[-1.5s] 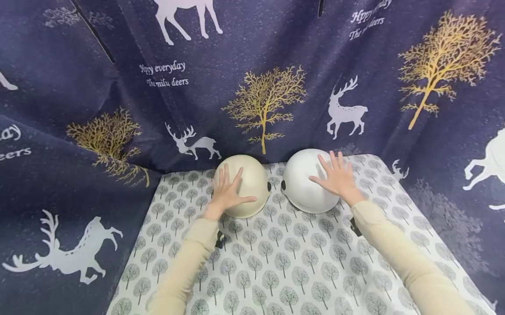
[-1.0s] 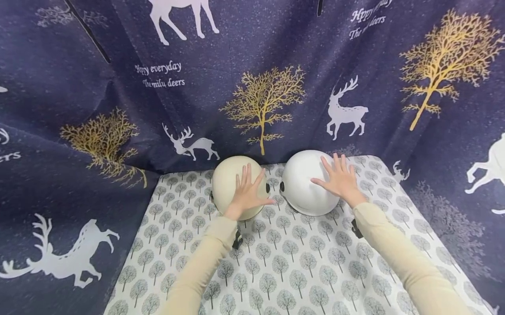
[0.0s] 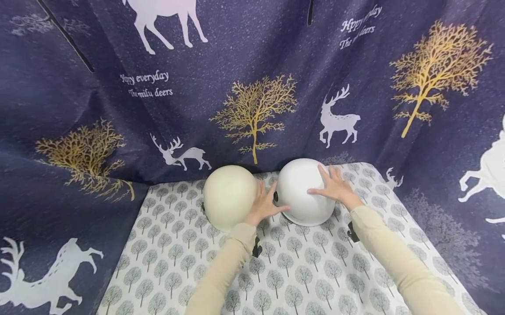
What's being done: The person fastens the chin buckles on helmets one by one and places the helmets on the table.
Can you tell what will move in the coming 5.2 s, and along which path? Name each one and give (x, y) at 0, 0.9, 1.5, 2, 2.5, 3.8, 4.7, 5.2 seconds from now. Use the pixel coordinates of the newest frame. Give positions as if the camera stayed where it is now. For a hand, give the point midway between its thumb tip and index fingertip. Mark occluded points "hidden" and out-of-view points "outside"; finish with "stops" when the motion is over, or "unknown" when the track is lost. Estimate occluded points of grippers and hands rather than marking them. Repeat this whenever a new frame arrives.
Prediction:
white helmet with black lining: (305, 192) (307, 191) (307, 192) (307, 193) (306, 196) (299, 200) (297, 202) (295, 203)
right hand: (314, 177) (314, 178) (314, 178) (315, 179) (314, 182) (315, 184) (315, 186) (315, 190)

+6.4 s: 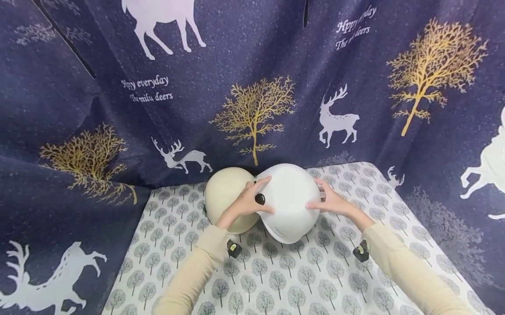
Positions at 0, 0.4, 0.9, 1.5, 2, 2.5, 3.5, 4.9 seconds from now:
right hand: (311, 192) (315, 193) (315, 193) (316, 195) (315, 193) (307, 188) (307, 190) (304, 184)

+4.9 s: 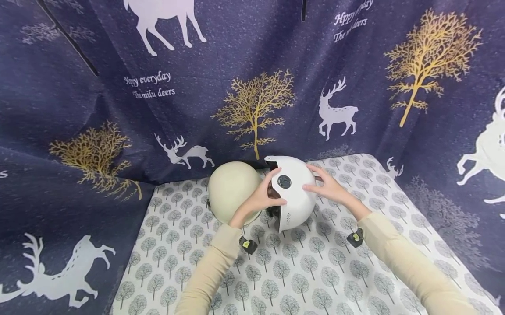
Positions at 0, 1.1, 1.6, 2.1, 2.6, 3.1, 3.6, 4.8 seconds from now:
white helmet with black lining: (290, 192) (290, 192) (290, 192) (290, 192) (291, 191) (292, 189) (295, 187) (301, 186)
left hand: (283, 185) (290, 187) (298, 188) (302, 190) (299, 196) (303, 212) (299, 217) (292, 216)
right hand: (305, 175) (305, 178) (299, 181) (298, 184) (301, 181) (305, 178) (315, 177) (331, 181)

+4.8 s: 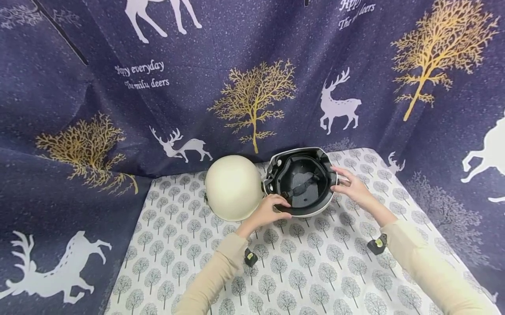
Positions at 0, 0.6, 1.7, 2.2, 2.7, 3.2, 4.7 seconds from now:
left hand: (291, 213) (278, 200) (269, 188) (266, 192) (262, 191) (256, 180) (265, 178)
right hand: (332, 178) (332, 177) (331, 182) (329, 186) (324, 178) (305, 179) (278, 203)

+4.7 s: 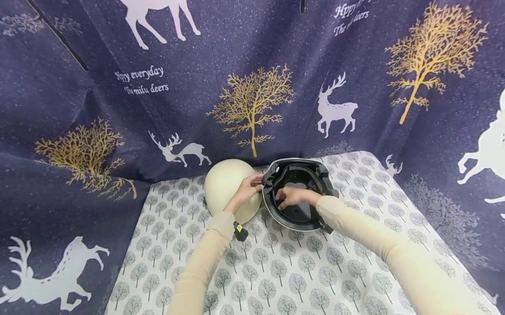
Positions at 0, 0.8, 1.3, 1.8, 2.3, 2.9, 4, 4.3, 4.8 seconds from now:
left hand: (264, 181) (262, 181) (260, 178) (256, 172) (257, 167) (268, 169) (273, 174) (275, 177) (276, 177)
right hand: (277, 206) (278, 207) (277, 200) (280, 189) (277, 178) (282, 173) (279, 168) (280, 170) (281, 173)

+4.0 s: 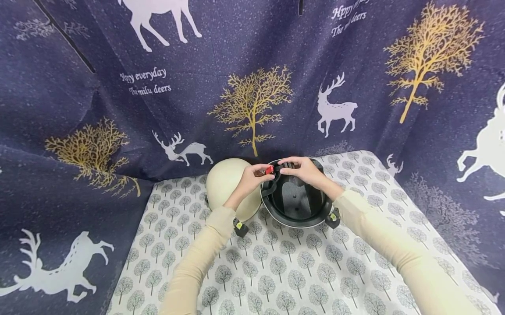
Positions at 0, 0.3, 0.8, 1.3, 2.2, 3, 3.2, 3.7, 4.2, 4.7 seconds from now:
left hand: (272, 172) (274, 175) (275, 175) (278, 177) (278, 175) (280, 178) (280, 178) (272, 179) (271, 194) (271, 204)
right hand: (279, 167) (279, 168) (280, 171) (281, 172) (277, 174) (279, 176) (281, 176) (289, 177) (292, 182) (296, 182)

